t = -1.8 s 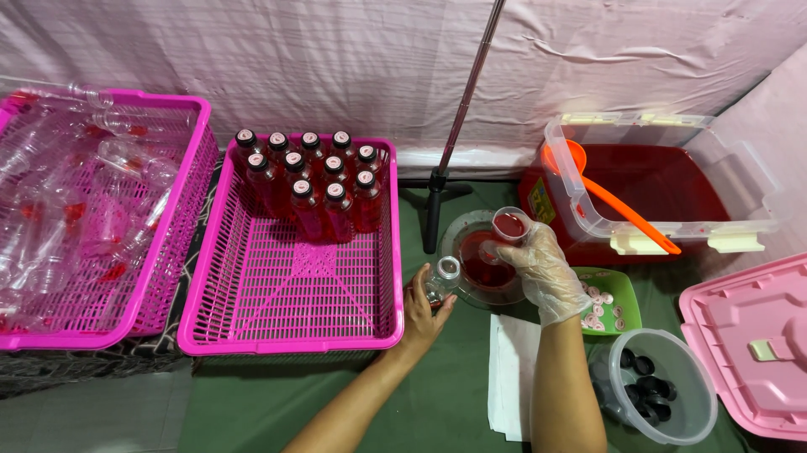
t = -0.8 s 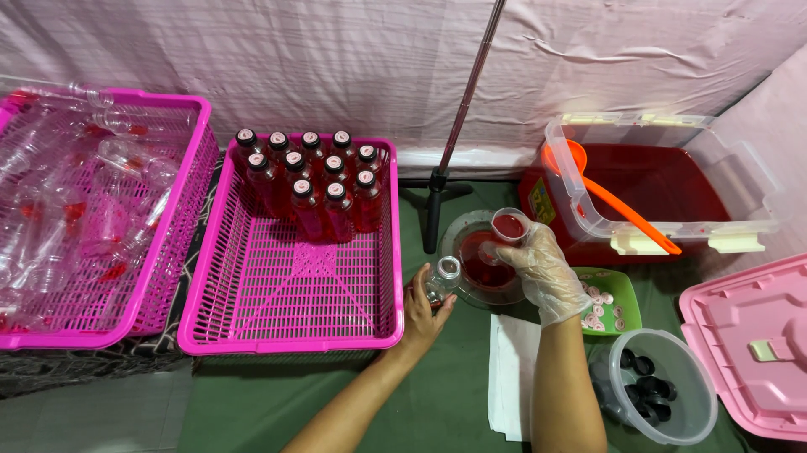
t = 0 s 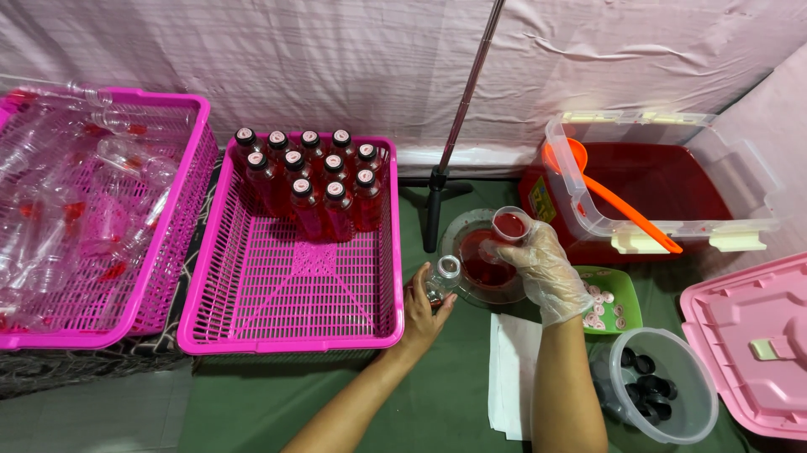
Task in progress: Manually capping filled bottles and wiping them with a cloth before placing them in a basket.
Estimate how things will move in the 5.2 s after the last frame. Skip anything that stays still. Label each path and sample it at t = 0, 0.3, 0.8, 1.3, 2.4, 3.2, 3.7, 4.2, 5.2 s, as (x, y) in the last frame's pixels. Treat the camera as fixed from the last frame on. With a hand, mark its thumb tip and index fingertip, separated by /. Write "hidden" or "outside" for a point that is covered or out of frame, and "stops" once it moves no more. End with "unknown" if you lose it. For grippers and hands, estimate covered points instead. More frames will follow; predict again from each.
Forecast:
small clear plastic measuring cup: (509, 228) (509, 227) (510, 227) (510, 227) (507, 228) (495, 233) (484, 244) (481, 246) (478, 247)
right hand: (484, 247)/(484, 234) (484, 247)/(483, 233) (486, 246)/(486, 232) (485, 247)/(487, 231) (485, 247)/(483, 232) (464, 255)/(471, 237) (455, 262)/(463, 239) (461, 270)/(464, 240) (462, 270)/(467, 229)

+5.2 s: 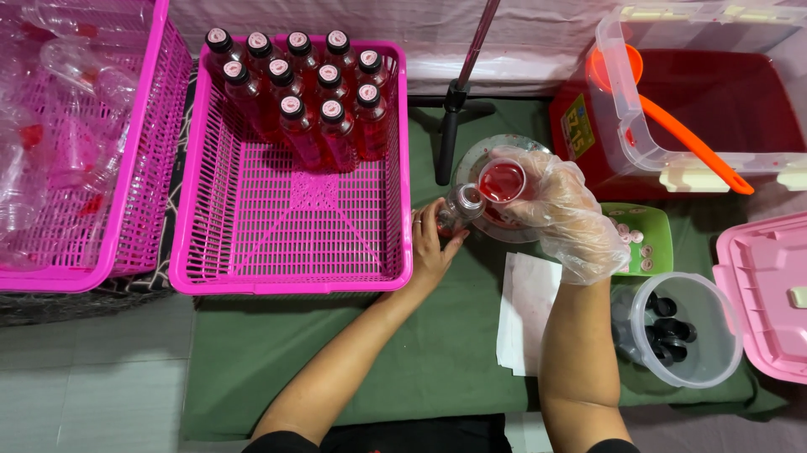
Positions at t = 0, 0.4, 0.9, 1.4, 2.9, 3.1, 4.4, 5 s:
right hand: (483, 208)/(491, 159) (489, 210)/(493, 156) (496, 217)/(494, 157) (494, 213)/(495, 151) (500, 212)/(500, 152) stops

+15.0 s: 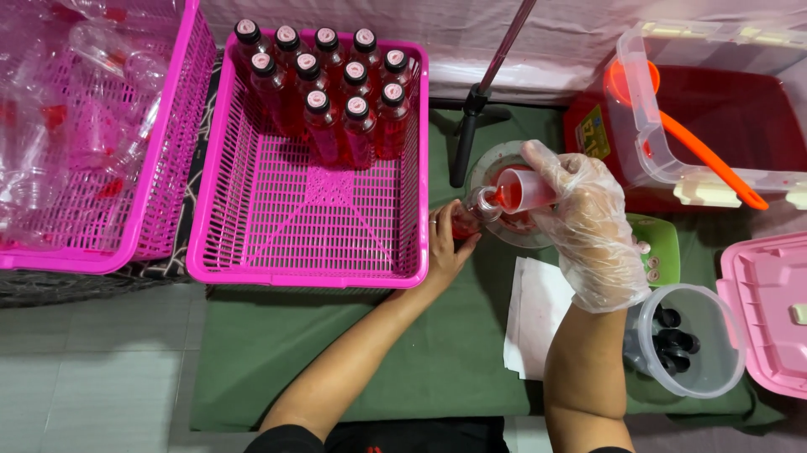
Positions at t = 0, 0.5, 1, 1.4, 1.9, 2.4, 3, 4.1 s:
right hand: (525, 224)/(525, 164) (540, 207)/(531, 149) (531, 203)/(537, 157) (526, 201)/(537, 156) (526, 198)/(539, 159) (525, 197)/(540, 159) (523, 195)/(539, 162) (520, 187)/(540, 159)

